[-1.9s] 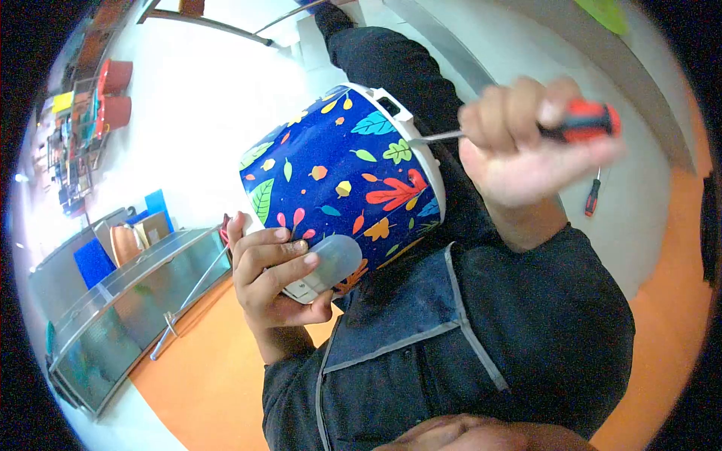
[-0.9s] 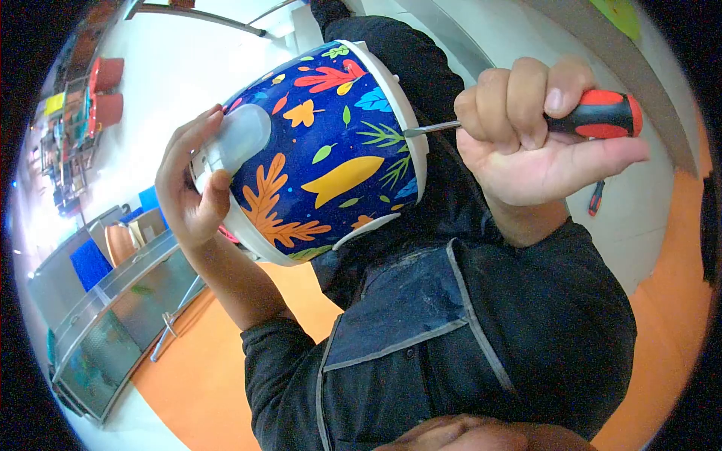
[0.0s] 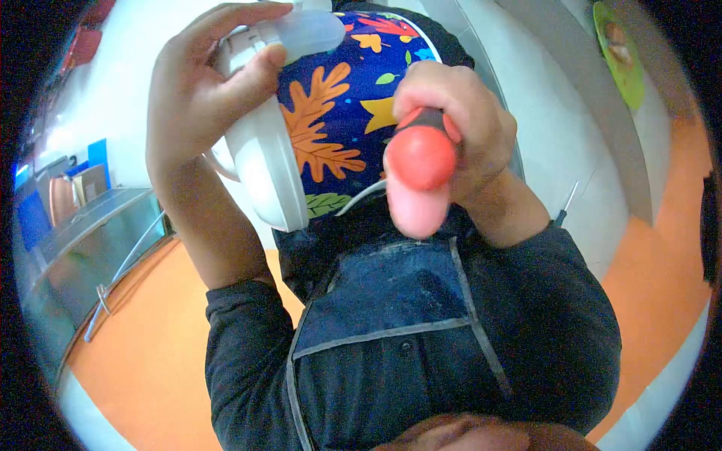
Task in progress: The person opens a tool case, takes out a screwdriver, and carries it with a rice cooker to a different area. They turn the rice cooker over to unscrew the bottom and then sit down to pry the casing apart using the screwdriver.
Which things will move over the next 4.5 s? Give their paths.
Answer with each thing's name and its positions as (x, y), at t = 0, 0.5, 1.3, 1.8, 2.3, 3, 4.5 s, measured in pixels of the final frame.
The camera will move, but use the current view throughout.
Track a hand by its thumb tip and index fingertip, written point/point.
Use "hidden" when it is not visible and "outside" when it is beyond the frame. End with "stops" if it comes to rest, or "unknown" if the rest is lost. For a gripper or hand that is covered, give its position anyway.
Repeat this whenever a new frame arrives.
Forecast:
blue leaf-patterned rice cooker: (327, 118) (304, 118) (316, 136) (302, 157) (348, 139) (347, 162) (325, 226)
large red and black flathead screwdriver: (424, 126) (596, 130) (500, 133) (477, 124) (557, 134) (536, 192) (515, 211)
left hand: (277, 56)/(273, 17) (214, 79)/(220, 29) (159, 108)/(188, 68) (319, 182)/(276, 65) (381, 183)/(358, 60) (356, 158)/(362, 75) (320, 216)/(286, 150)
right hand: (596, 181)/(531, 99) (683, 204)/(637, 117) (462, 111)/(446, 119) (431, 111)/(425, 98) (661, 148)/(617, 144) (603, 184)/(551, 195) (598, 229)/(543, 209)

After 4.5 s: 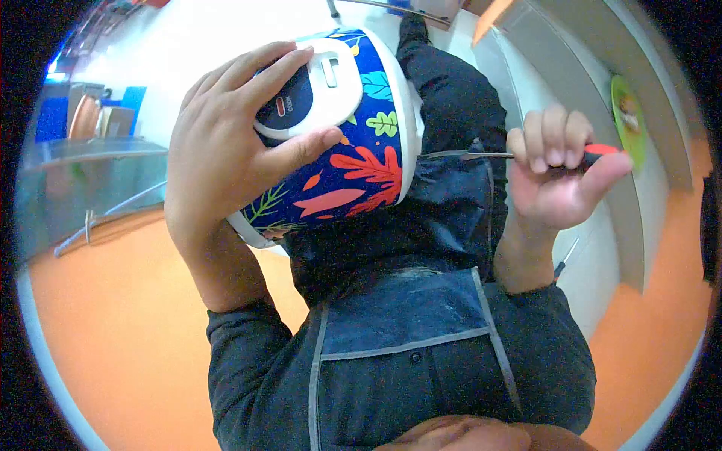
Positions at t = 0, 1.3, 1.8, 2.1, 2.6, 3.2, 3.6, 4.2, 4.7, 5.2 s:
blue leaf-patterned rice cooker: (316, 141) (288, 135) (292, 88) (316, 77) (323, 109) (346, 184) (383, 185) (339, 181) (309, 181) (295, 182)
large red and black flathead screwdriver: (536, 156) (498, 91) (439, 93) (437, 84) (494, 84) (481, 112) (495, 120) (557, 162) (511, 191) (484, 172)
left hand: (314, 130)/(301, 46) (312, 105)/(279, 37) (197, 14)/(196, 9) (190, 110)/(217, 90) (186, 127)/(206, 114) (186, 163)/(197, 155) (384, 227)/(369, 95) (264, 223)/(235, 86) (217, 137)/(221, 81) (203, 142)/(213, 87)
right hand: (632, 164)/(567, 153) (559, 36)/(530, 79) (403, 89)/(391, 67) (397, 78)/(394, 73) (455, 63)/(428, 48) (440, 113)/(414, 86) (510, 83)/(447, 74) (607, 181)/(580, 126) (548, 183)/(537, 152) (507, 185)/(528, 166)

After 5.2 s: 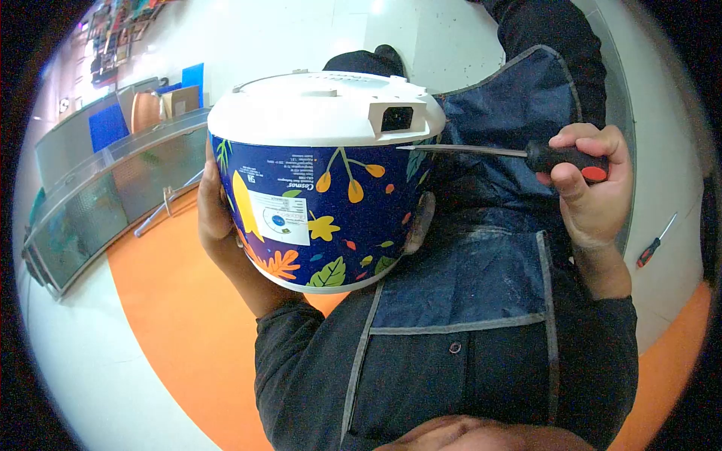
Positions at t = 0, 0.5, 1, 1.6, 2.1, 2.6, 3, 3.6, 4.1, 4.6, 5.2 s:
blue leaf-patterned rice cooker: (322, 183) (321, 180) (313, 167) (370, 212) (372, 193) (373, 177) (360, 177) (358, 166) (381, 156) (369, 161) (378, 155)
large red and black flathead screwdriver: (521, 154) (529, 154) (478, 95) (515, 150) (545, 207) (530, 202) (560, 191) (548, 199) (534, 192) (555, 172) (530, 196)
left hand: (219, 190)/(225, 113) (218, 177)/(224, 108) (236, 156)/(228, 105) (250, 110)/(244, 82) (341, 183)/(318, 82) (367, 144)/(361, 84) (402, 101)/(393, 71) (425, 93)/(405, 72) (430, 85)/(408, 57) (399, 110)/(397, 65) (410, 83)/(418, 51)
right hand: (547, 176)/(581, 146) (530, 180)/(526, 145) (471, 109)/(465, 95) (506, 192)/(500, 152) (549, 232)/(532, 181) (544, 234)/(522, 186) (580, 241)/(552, 177) (560, 235)/(539, 169) (540, 250)/(532, 174) (577, 233)/(541, 164) (547, 270)/(528, 174)

